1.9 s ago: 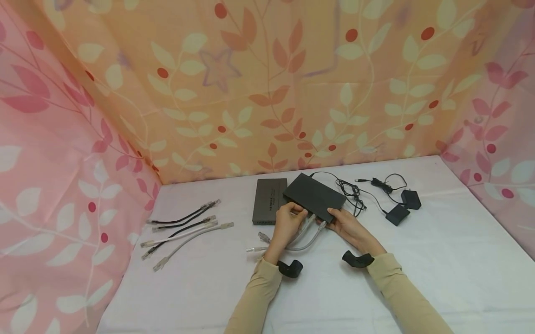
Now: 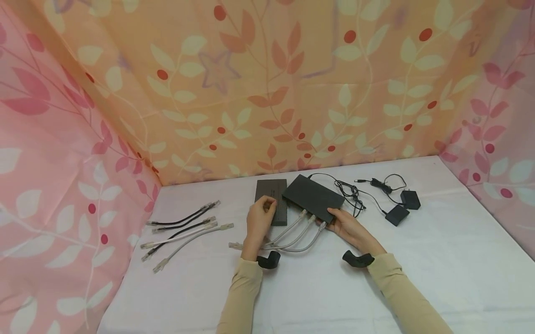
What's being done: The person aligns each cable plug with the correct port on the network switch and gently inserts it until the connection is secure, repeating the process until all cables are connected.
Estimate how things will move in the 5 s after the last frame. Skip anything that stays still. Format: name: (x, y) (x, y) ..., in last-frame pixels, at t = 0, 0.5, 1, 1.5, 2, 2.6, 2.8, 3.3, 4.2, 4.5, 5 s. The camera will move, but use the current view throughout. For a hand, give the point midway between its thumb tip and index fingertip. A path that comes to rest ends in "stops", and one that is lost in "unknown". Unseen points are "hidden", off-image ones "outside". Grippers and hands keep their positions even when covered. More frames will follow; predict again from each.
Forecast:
gray ethernet cable: (190, 238) (190, 238) (190, 238) (189, 239) (189, 239) (197, 247) (202, 248) (211, 246) (229, 234) (237, 234) (255, 238)
left hand: (275, 203) (256, 205) (233, 216) (227, 223) (225, 225) (227, 219) (231, 218) (239, 214) (254, 205) (265, 207) (281, 210)

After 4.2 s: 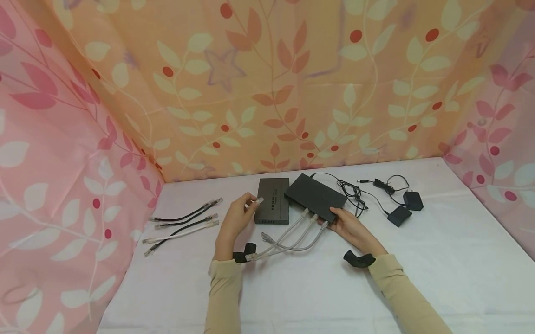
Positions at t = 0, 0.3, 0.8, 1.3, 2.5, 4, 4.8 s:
gray ethernet cable: (232, 232) (240, 232) (257, 236) (275, 234) (281, 231) stops
left hand: (257, 203) (267, 205) (283, 209) (292, 209) (298, 205) stops

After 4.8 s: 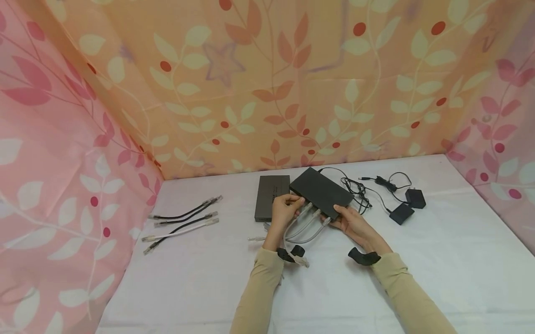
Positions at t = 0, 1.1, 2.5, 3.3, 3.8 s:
black network switch: (322, 192) (327, 190) (337, 190) (329, 189) (328, 190)
gray ethernet cable: (287, 235) (303, 208) (298, 197) (283, 193) (283, 193)
gray ethernet cable: (284, 228) (298, 202) (295, 192) (280, 188) (280, 188)
left hand: (302, 200) (308, 206) (290, 205) (268, 199) (262, 200)
right hand: (332, 204) (336, 200) (339, 200) (323, 208) (323, 213)

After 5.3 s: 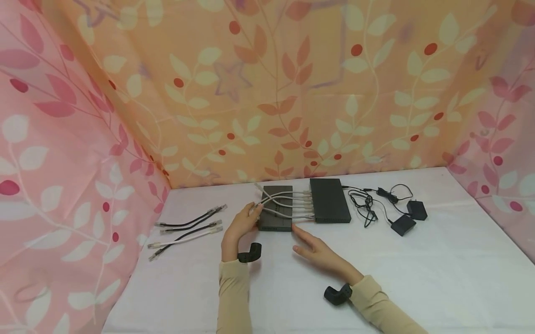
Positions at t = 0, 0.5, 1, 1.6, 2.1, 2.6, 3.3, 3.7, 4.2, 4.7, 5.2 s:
gray network switch: (276, 208) (277, 208) (278, 213) (278, 214) (277, 214) (276, 215) (278, 213) (279, 214) (278, 220) (275, 228) (274, 233)
left hand: (257, 205) (259, 209) (260, 222) (259, 227) (262, 227) (263, 228) (283, 220) (283, 221) (282, 227) (278, 237) unknown
right hand: (293, 238) (292, 240) (294, 240) (297, 234) (292, 235) (296, 220) (297, 218) (298, 218) stops

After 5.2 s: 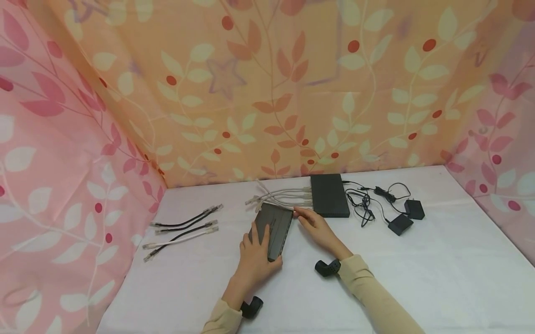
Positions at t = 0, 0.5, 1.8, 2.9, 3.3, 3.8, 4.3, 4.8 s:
right hand: (296, 214) (297, 214) (266, 279) (276, 268) (287, 261) (304, 241) (277, 267) (284, 259)

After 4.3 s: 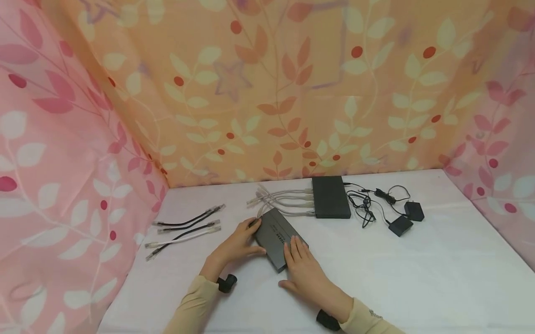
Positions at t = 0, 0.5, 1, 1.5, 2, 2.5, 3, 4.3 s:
gray network switch: (280, 239) (280, 240) (281, 238) (286, 235) (287, 234) stops
left hand: (262, 236) (261, 237) (262, 237) (268, 238) (274, 245) (280, 246) (295, 238) (301, 238)
right hand: (280, 265) (287, 258) (282, 259) (293, 252) (304, 246) (308, 243) (355, 191) (382, 182)

